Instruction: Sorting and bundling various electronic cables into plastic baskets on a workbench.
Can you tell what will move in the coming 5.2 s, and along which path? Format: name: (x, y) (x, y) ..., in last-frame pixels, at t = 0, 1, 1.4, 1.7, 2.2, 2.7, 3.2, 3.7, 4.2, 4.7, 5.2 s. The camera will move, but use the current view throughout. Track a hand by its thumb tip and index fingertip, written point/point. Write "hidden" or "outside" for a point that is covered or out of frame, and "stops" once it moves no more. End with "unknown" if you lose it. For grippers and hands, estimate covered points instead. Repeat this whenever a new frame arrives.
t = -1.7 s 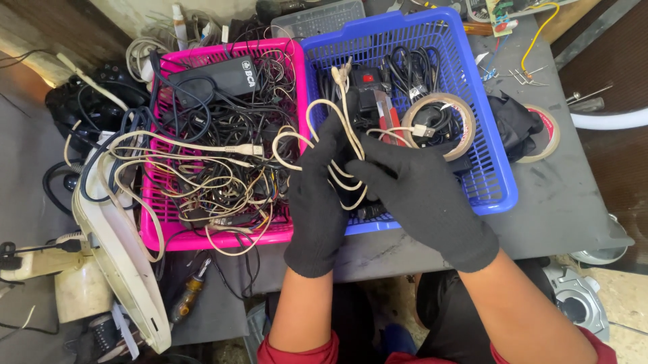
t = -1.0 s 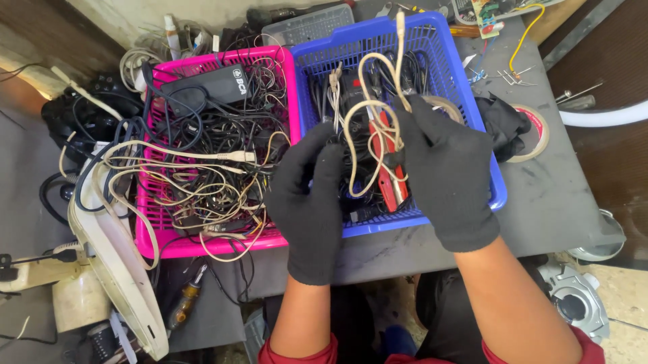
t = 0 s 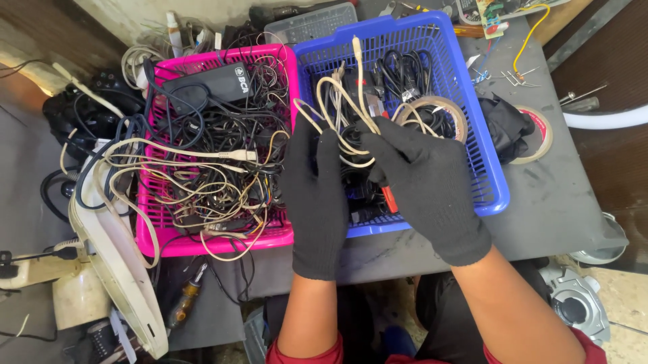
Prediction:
white USB cable: (349, 123) (340, 127) (340, 134) (336, 144) (331, 149) (321, 154) (321, 160) (324, 162) (341, 182) (355, 173) (354, 169)
left hand: (326, 136)/(309, 106) (321, 144)/(316, 108) (317, 136)/(339, 137) (297, 136)/(317, 148) (283, 132)/(293, 162) (267, 137)/(294, 164) (289, 128)/(313, 149) (297, 127)/(312, 147) (307, 131)/(347, 173) (341, 134)/(339, 168) (328, 133)/(352, 138)
right hand: (373, 143)/(368, 125) (364, 146)/(359, 110) (365, 149)/(361, 126) (370, 153)/(352, 130) (347, 150)/(346, 130) (343, 161)/(363, 163) (341, 164)/(357, 164) (338, 173)/(354, 177) (397, 133)/(365, 111) (356, 116)/(363, 166) (351, 120)/(355, 161)

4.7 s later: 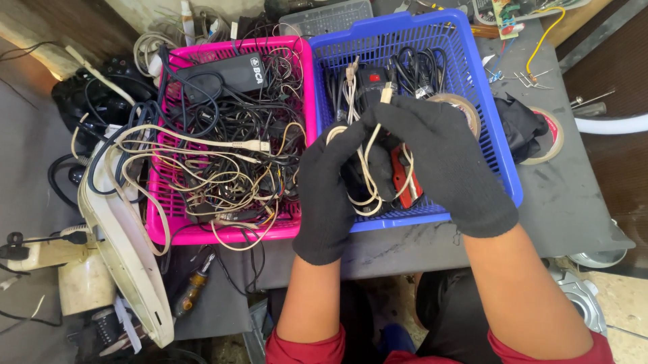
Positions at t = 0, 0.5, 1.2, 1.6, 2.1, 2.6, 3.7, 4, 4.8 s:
white USB cable: (370, 167) (369, 163) (363, 169) (361, 166) (361, 162) (368, 152) (364, 165) (357, 156) (400, 162)
left hand: (357, 128)/(354, 162) (344, 126)/(367, 133) (342, 121)/(345, 170) (328, 120)/(341, 159) (335, 124)/(354, 140) (350, 118)/(361, 154) (351, 144)/(342, 112) (332, 135)/(332, 111) (387, 144)/(402, 120)
right hand: (374, 110)/(378, 161) (368, 114)/(370, 156) (361, 143)/(352, 145) (365, 151)/(346, 123) (364, 139)/(361, 126) (379, 133)/(381, 125) (368, 137)/(365, 166) (376, 132)/(353, 119) (405, 140)/(410, 143)

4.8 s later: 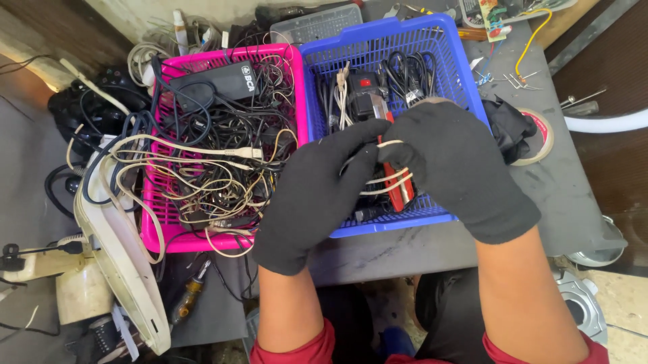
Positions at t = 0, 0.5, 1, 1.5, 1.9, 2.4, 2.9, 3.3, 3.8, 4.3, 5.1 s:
white USB cable: (388, 167) (382, 157) (372, 150) (375, 154) (384, 152) (363, 162) (367, 151) (384, 153) (370, 155) (382, 156) (371, 156)
left hand: (372, 150)/(387, 126) (390, 138)/(393, 107) (346, 114)/(382, 123) (348, 157)/(378, 117) (384, 141)/(390, 112) (373, 143)/(380, 92) (339, 119)/(370, 95) (374, 152)/(388, 124) (361, 128)/(381, 130) (380, 108)/(386, 144) (363, 115)/(358, 157)
right hand: (393, 145)/(398, 147) (388, 130)/(391, 127) (410, 141)/(402, 134) (407, 142)/(399, 147) (407, 138)/(392, 130) (399, 141)/(378, 142) (399, 121)/(389, 160) (405, 118)/(394, 145) (388, 138)/(380, 125) (379, 144)/(383, 150) (370, 137)/(371, 131)

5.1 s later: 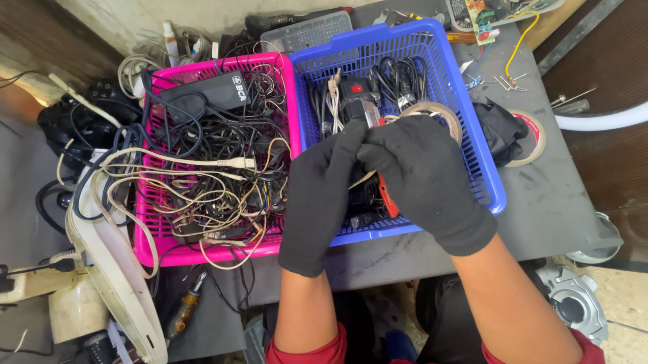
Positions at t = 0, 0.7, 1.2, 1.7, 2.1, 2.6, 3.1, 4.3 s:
white USB cable: (367, 167) (358, 150) (360, 154) (351, 154) (339, 151) (333, 149) (341, 142) (335, 142)
left hand: (356, 127)/(353, 169) (321, 124)/(329, 166) (327, 119)/(333, 166) (309, 122)/(306, 173) (261, 132)/(286, 182) (281, 127)/(291, 178) (298, 118)/(306, 171) (269, 134)/(291, 178)
right hand: (364, 148)/(365, 142) (358, 138)/(351, 134) (364, 137)/(358, 125) (354, 148)/(344, 132) (373, 142)/(372, 149) (355, 158)/(352, 138) (376, 145)/(362, 126) (355, 157)/(357, 156)

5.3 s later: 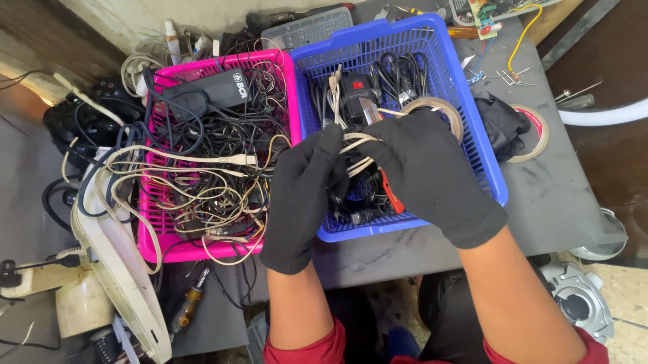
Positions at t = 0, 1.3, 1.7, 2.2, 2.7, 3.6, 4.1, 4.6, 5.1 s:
white USB cable: (356, 152) (358, 168) (379, 165) (368, 161) (347, 141) (358, 134) (353, 134) (345, 133) (349, 142)
left hand: (335, 127)/(331, 180) (309, 122)/(328, 170) (342, 108)/(364, 196) (346, 126)/(326, 171) (313, 119)/(309, 173) (342, 118)/(333, 171) (336, 117)/(322, 175) (314, 116)/(330, 173) (329, 142)/(340, 155)
right hand: (369, 144)/(365, 138) (355, 149)/(372, 170) (377, 139)/(389, 150) (383, 122)/(375, 122) (374, 153)/(392, 179) (361, 145)/(352, 151) (358, 145)/(350, 146) (362, 154)/(350, 131) (368, 142)/(355, 134)

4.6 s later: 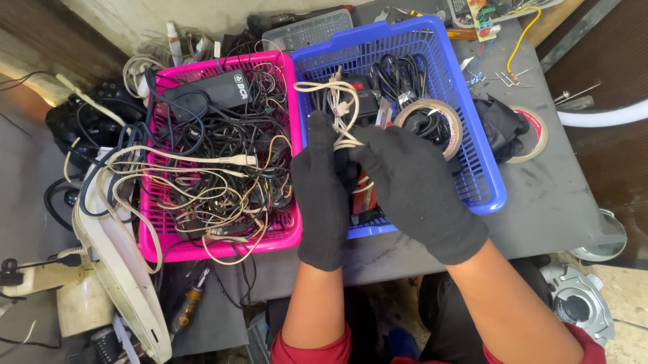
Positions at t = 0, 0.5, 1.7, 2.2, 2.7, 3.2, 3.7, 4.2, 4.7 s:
white USB cable: (346, 133) (351, 142) (376, 151) (370, 151) (332, 140) (367, 134) (368, 132) (359, 145) (352, 151)
left hand: (316, 117)/(332, 172) (331, 142)/(341, 155) (357, 135)/(350, 173) (329, 137)/(333, 176) (281, 133)/(295, 174) (324, 126)/(350, 160) (327, 125)/(301, 84) (368, 129)/(353, 90) (322, 112)/(344, 176)
right hand: (363, 154)/(351, 131) (369, 142)/(357, 134) (369, 151)/(369, 124) (357, 148)/(357, 136) (350, 157)/(357, 129) (398, 120)/(379, 124) (398, 116)/(398, 106) (393, 126)/(382, 118) (384, 141)/(366, 121)

